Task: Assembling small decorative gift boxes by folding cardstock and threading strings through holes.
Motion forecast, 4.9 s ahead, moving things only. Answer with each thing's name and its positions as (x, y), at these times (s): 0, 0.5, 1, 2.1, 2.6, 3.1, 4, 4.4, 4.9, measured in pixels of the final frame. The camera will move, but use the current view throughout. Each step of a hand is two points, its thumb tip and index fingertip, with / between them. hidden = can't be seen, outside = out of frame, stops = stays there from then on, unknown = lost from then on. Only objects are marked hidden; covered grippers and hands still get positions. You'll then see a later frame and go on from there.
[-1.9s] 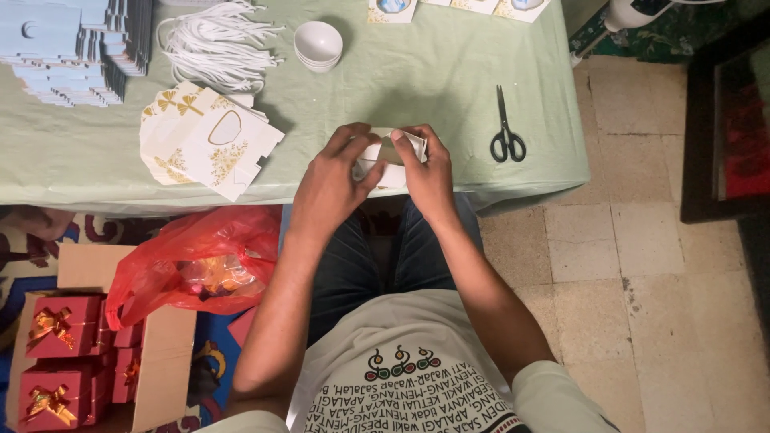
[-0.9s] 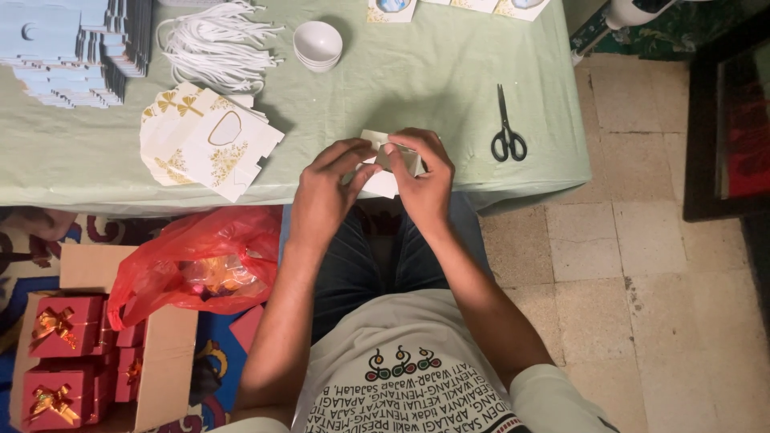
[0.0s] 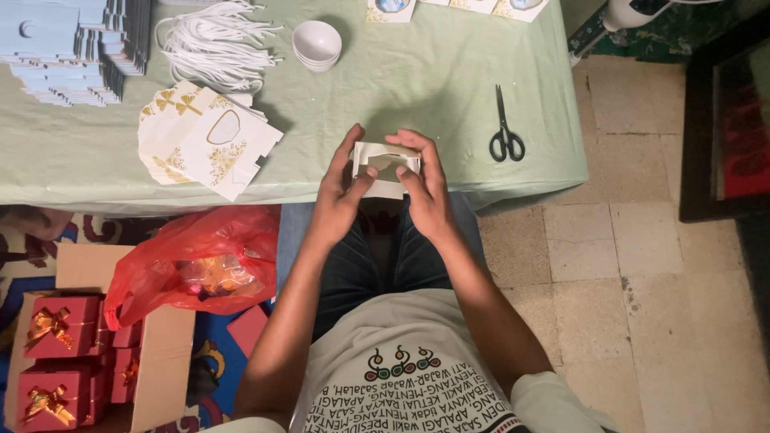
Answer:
left hand: (375, 167)/(359, 128) (368, 152)/(368, 144) (372, 149)/(366, 147) (379, 149)/(367, 143) (388, 165)/(379, 142) (387, 159)/(388, 138) (391, 150)/(383, 143) stops
right hand: (399, 165)/(397, 136) (411, 157)/(388, 142) (412, 161)/(407, 147) (396, 178)/(396, 162) (400, 181)/(395, 163) (405, 177)/(397, 165) (405, 170)/(402, 149) (408, 169)/(400, 153) (399, 173)/(400, 157)

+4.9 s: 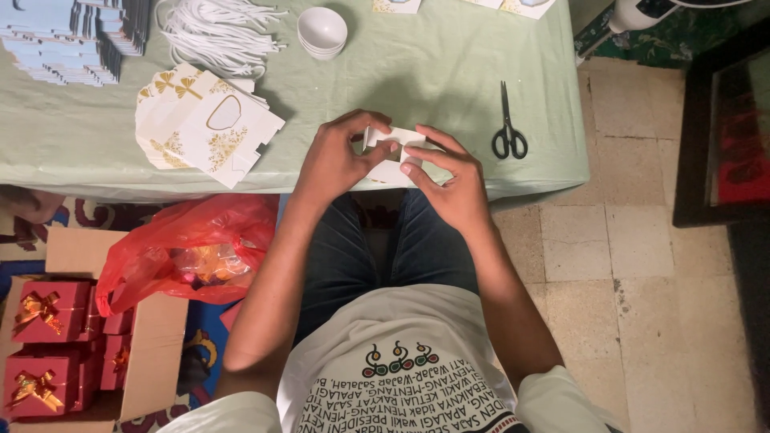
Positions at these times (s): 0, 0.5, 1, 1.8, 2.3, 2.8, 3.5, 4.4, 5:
left hand: (394, 145)/(389, 133) (379, 148)/(376, 131) (369, 147)/(377, 133) (374, 150)/(386, 147) (388, 140)/(373, 103) (387, 144)/(379, 114) (387, 148)/(380, 116) (379, 140)/(375, 119) (391, 161)/(380, 126)
right hand: (403, 166)/(405, 150) (394, 152)/(397, 135) (388, 144)/(385, 125) (390, 138)/(387, 121) (412, 132)/(414, 102) (424, 143)/(427, 102) (406, 160)/(409, 160) (402, 150)/(413, 163) (405, 154)/(421, 146)

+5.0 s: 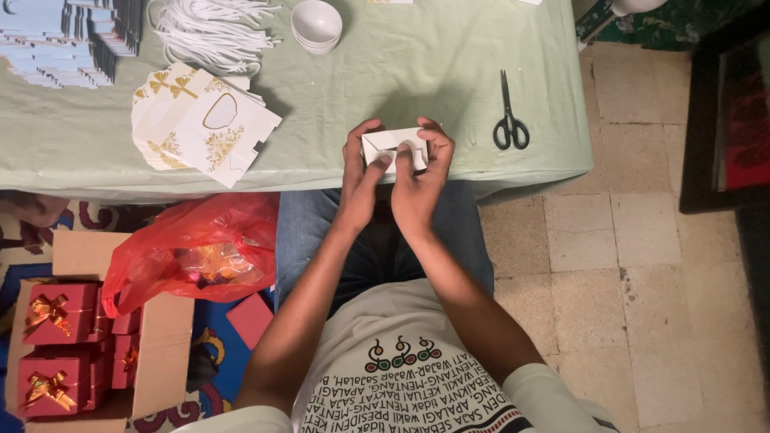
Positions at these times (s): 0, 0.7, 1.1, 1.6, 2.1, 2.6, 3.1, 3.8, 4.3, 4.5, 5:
left hand: (389, 154)/(377, 118) (391, 160)/(380, 122) (386, 162)/(379, 122) (386, 161)/(375, 119) (397, 176)/(380, 120) (404, 173)/(384, 126) (402, 176)/(382, 128) (403, 177)/(384, 127) (409, 179)/(388, 130) (407, 180)/(386, 131) (412, 176)/(382, 119)
right hand: (403, 146)/(419, 138) (407, 152)/(416, 136) (410, 157)/(417, 139) (404, 157)/(412, 140) (408, 153)/(421, 147) (409, 158)/(421, 146) (407, 159)/(416, 150) (413, 157)/(419, 151) (424, 155)/(426, 154) (420, 156)/(424, 155) (413, 163)/(415, 154)

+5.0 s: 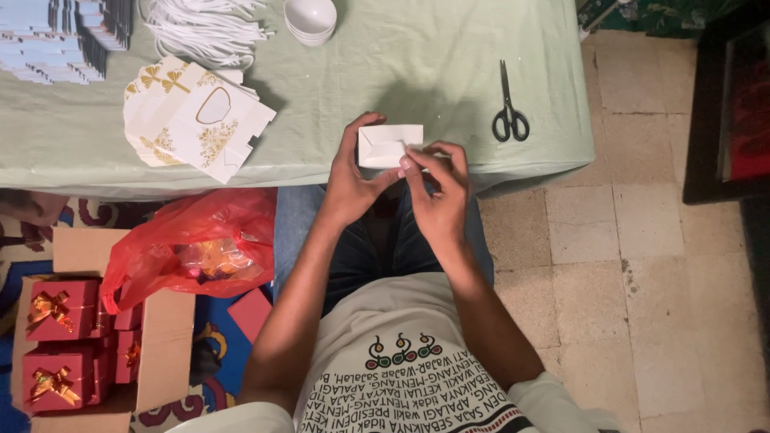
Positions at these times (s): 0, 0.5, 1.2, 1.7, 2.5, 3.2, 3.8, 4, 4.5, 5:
left hand: (408, 171)/(376, 113) (405, 165)/(377, 115) (403, 172)/(379, 127) (403, 174)/(380, 128) (412, 182)/(392, 135) (406, 176)/(379, 130) (408, 176)/(387, 131) (403, 165)/(382, 123) (396, 163)/(380, 128) (381, 155)/(366, 115)
right hand: (408, 158)/(410, 149) (406, 157)/(403, 142) (408, 157)/(411, 148) (407, 158)/(408, 151) (425, 162)/(431, 160) (417, 154)/(431, 143) (411, 154)/(414, 115) (412, 153)/(419, 118) (407, 162)/(414, 121) (378, 188)/(414, 126)

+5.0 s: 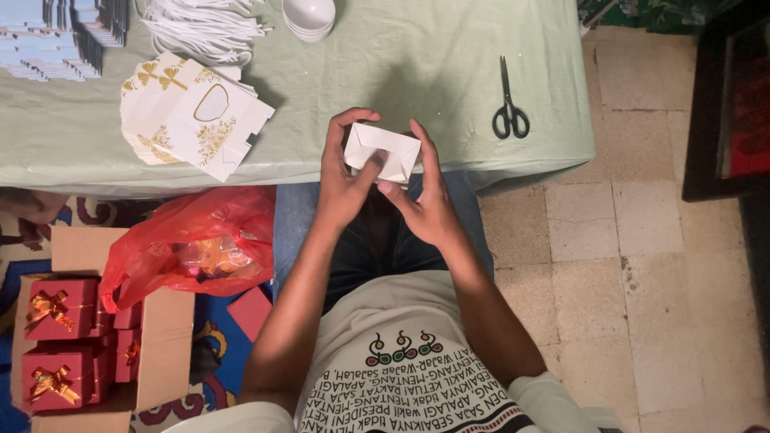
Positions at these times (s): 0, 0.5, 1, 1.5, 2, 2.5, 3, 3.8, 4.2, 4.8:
white and gold gift box: (383, 153) (390, 154) (389, 158) (393, 160) (392, 153) (401, 163) (404, 166) (398, 167) (397, 147) (406, 138)
left hand: (383, 153)/(368, 112) (417, 177)/(384, 116) (417, 180)/(385, 122) (414, 175)/(394, 127) (397, 180)/(370, 110) (395, 161)/(392, 139) (391, 157)/(394, 146) (374, 130)/(375, 115) (355, 109)/(367, 127) (367, 130)/(361, 112)
right hand: (380, 186)/(416, 123) (399, 183)/(415, 122) (418, 176)/(408, 139) (413, 179)/(415, 127) (396, 178)/(416, 113) (423, 159)/(415, 132) (426, 149)/(418, 143) (442, 144)/(424, 108) (404, 169)/(417, 118) (401, 145)/(423, 105)

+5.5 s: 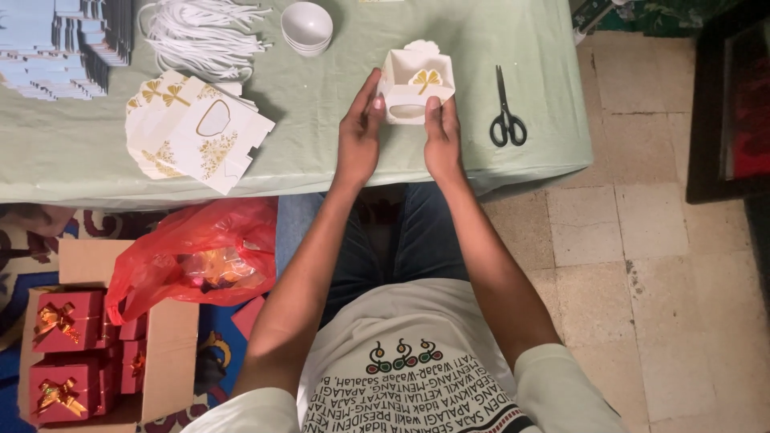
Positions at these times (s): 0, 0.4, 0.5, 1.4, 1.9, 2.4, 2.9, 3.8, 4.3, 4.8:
white and gold gift box: (416, 85) (413, 66) (413, 67) (406, 63) stops
single white string: hidden hidden hidden hidden hidden hidden outside (284, 40) (325, 62) (329, 59)
left hand: (381, 99)/(377, 72) (381, 86)/(380, 62) (383, 87)/(380, 63) (198, 26)/(202, 19) (178, 22)/(171, 7) (184, 21)/outside (195, 29)/(181, 9) (190, 21)/outside (243, 49)/(249, 40) (246, 49)/(248, 42)
right hand: (435, 98)/(432, 77) (425, 86)/(435, 59) (425, 85)/(434, 59) (286, 107)/(284, 91) (208, 10)/outside outside outside (307, 79)/(321, 83) (274, 66)/(265, 48) (274, 56)/(282, 54)

